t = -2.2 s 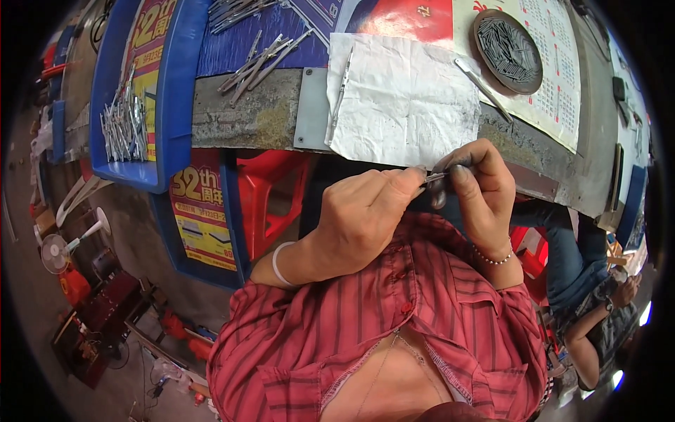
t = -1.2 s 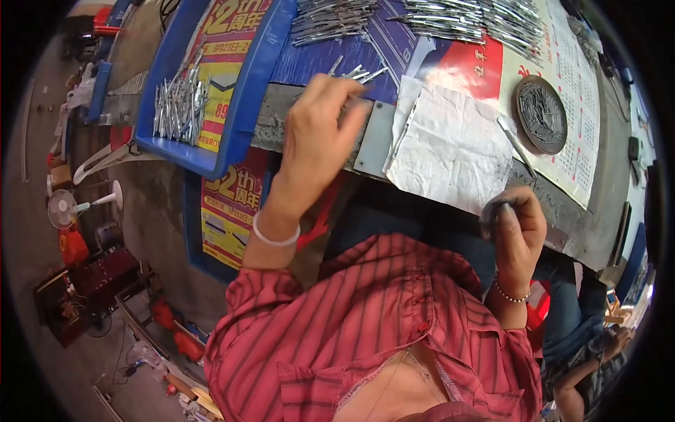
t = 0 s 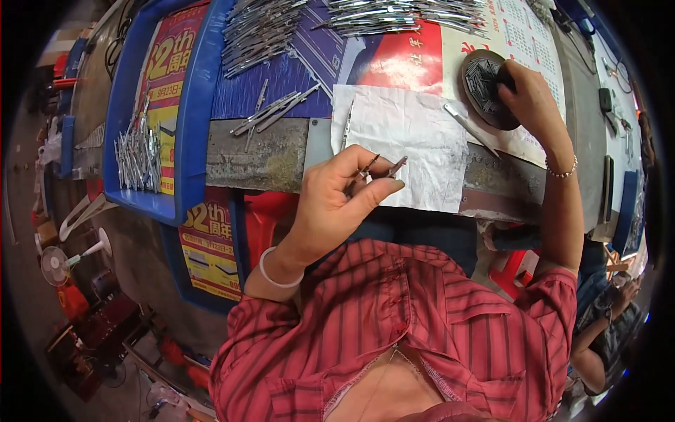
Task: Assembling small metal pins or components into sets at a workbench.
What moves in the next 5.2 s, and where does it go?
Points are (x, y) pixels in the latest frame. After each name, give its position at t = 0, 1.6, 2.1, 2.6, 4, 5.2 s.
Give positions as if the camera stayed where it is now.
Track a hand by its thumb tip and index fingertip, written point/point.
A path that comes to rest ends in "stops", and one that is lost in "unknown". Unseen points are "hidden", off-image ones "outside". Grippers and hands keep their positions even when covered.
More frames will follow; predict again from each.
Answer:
flat metal tweezers: (471, 131) (471, 131) (471, 131) (471, 131) (472, 127) (498, 207)
silver drawing compass: (378, 172) (400, 227) (394, 242) (404, 250) (383, 219) (413, 246)
left hand: (390, 184)/(380, 174) (404, 227)/(404, 216) (406, 252)/(402, 240) (408, 249)/(405, 241) (412, 227)/(407, 218) (422, 244)/(430, 233)
right hand: (504, 86)/(509, 79) (441, 200)/(442, 194) (438, 217)/(439, 213) (445, 225)/(441, 221) (497, 152)/(497, 134) (491, 213)/(491, 197)

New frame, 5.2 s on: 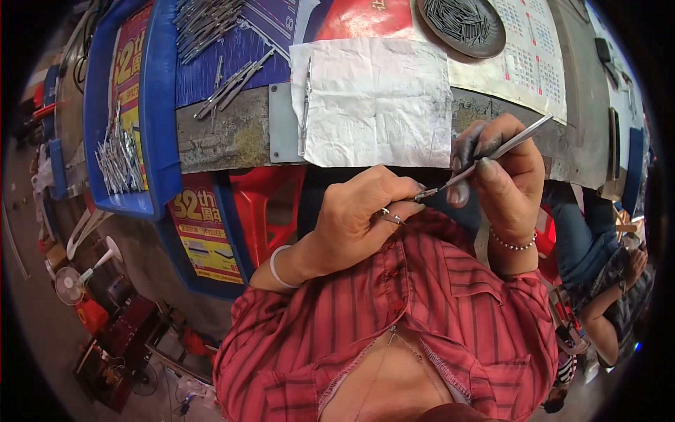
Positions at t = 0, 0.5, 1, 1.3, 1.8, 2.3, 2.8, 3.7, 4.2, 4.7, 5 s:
flat metal tweezers: (491, 157) (487, 158) (471, 158) (469, 150) (519, 142) (483, 102) stops
silver drawing compass: (398, 209) (396, 208) (388, 207) (382, 195) (409, 207) (363, 178) (371, 178) (386, 191) (386, 200) (382, 199) (385, 206)
left hand: (409, 206)/(415, 193) (407, 203)/(410, 191) (408, 208)/(406, 198) (419, 209)/(413, 204) (422, 203)/(421, 192) (399, 187)/(396, 180) (386, 182)/(384, 170) (400, 191)/(400, 177) (400, 200)/(399, 182) (397, 201)/(396, 183) (397, 204)/(399, 190)
right hand: (483, 165)/(482, 145) (476, 167)/(477, 148) (463, 161)/(462, 146) (463, 156)/(457, 142) (501, 144)/(502, 129) (503, 56)/(502, 42) (475, 16)/(475, 5) (463, 116)/(456, 115) (439, 150)/(429, 140) (436, 153)/(434, 152) (426, 168)/(430, 165)

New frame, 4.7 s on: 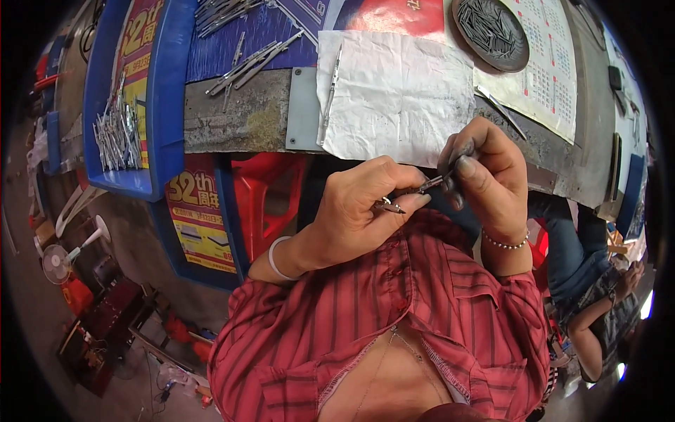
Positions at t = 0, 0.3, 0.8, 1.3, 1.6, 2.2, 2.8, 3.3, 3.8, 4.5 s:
silver drawing compass: (402, 197) (403, 204) (416, 215) (441, 196) (468, 82) outside hidden hidden hidden hidden
left hand: (416, 200)/(418, 183) (415, 204)/(420, 190) (414, 201)/(423, 188) (435, 185)/(446, 172) (473, 90)/(477, 71) outside unknown
right hand: (464, 157)/(460, 156) (450, 170)/(453, 168) (460, 178)/(456, 178) (523, 158)/(510, 149) (552, 153)/(552, 148) (540, 151)/(540, 150) (539, 150)/(540, 151) (539, 145)/(539, 144) (556, 146)/(553, 142) (522, 64)/(524, 57)

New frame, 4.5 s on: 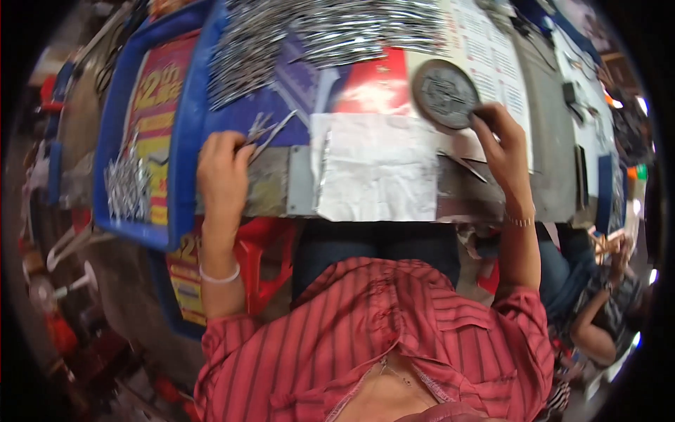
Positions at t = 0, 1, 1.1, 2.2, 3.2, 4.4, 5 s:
silver drawing compass: (253, 135) (319, 185) (325, 185) (402, 223) (403, 222) (401, 218) (367, 198)
left hand: (246, 146)/(241, 144) (324, 208)/(315, 165) (329, 209)/(323, 169) (394, 232)/(394, 220) (386, 238)/(389, 224) (387, 235)/(385, 222) (352, 211)/(348, 197)
right hand: (475, 120)/(477, 113) (458, 91)/(459, 85) (459, 92)/(460, 85) (423, 201)/(422, 198) (420, 211)/(416, 213) (415, 205)/(411, 210) (427, 193)/(417, 191)

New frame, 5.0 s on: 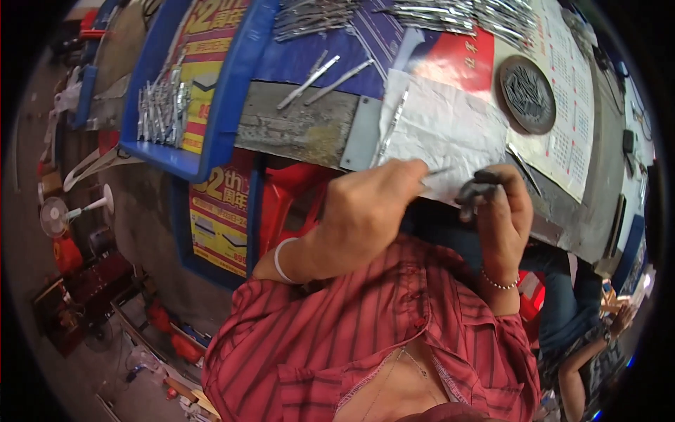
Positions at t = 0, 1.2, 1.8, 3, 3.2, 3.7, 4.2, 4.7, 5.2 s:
silver drawing compass: (308, 82) (335, 164) (366, 192) (429, 222) (430, 223) (442, 260) (417, 237) (419, 237) (415, 249)
small graphite lead: hidden hidden hidden (472, 224) (472, 221) (470, 227) (468, 232) (464, 231) (458, 230)
left hand: (412, 183)/(415, 167) (348, 162)/(338, 156) (384, 200)/(382, 188) (435, 231)/(437, 216) (433, 231)/(437, 214) (430, 244)/(441, 230) (430, 235)/(431, 220) (430, 231)/(431, 217) (427, 249)/(433, 230)
right hand: (493, 186)/(482, 180) (544, 112)/(546, 101) (532, 89)/(538, 87) (484, 227)/(484, 210) (484, 225)/(486, 204) (448, 241)/(447, 219) (476, 240)/(489, 217) (475, 237)/(488, 216) (463, 235)/(474, 217)

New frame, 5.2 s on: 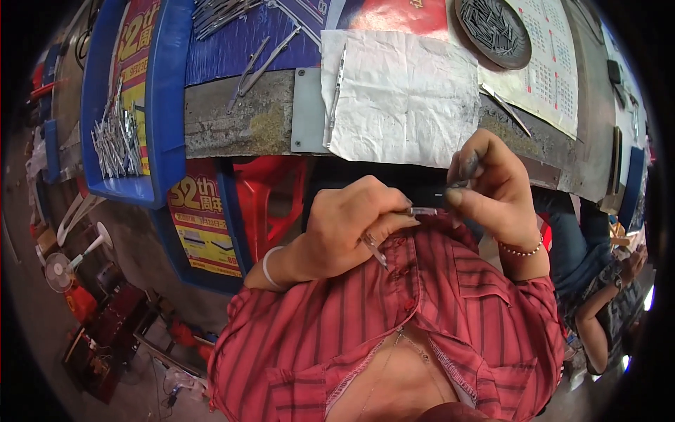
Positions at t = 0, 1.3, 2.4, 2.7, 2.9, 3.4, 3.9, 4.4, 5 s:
silver drawing compass: (392, 225) (408, 213) (407, 215) (407, 221) (406, 229) (398, 235) (405, 225) (424, 227) (422, 231)
left hand: (407, 221)/(408, 201) (427, 211)/(419, 194) (430, 216)/(421, 199) (421, 214)/(416, 201) (408, 213)/(409, 203) (403, 211)/(404, 205) (415, 224)/(415, 211) (422, 221)/(429, 205) (420, 221)/(427, 204)
right hand: (446, 200)/(454, 176) (462, 185)/(458, 176) (466, 182)/(460, 175) (451, 191)/(452, 182) (445, 199)/(448, 193) (434, 213)/(442, 205) (453, 199)/(456, 190) (471, 180)/(466, 179) (457, 188)/(455, 190)

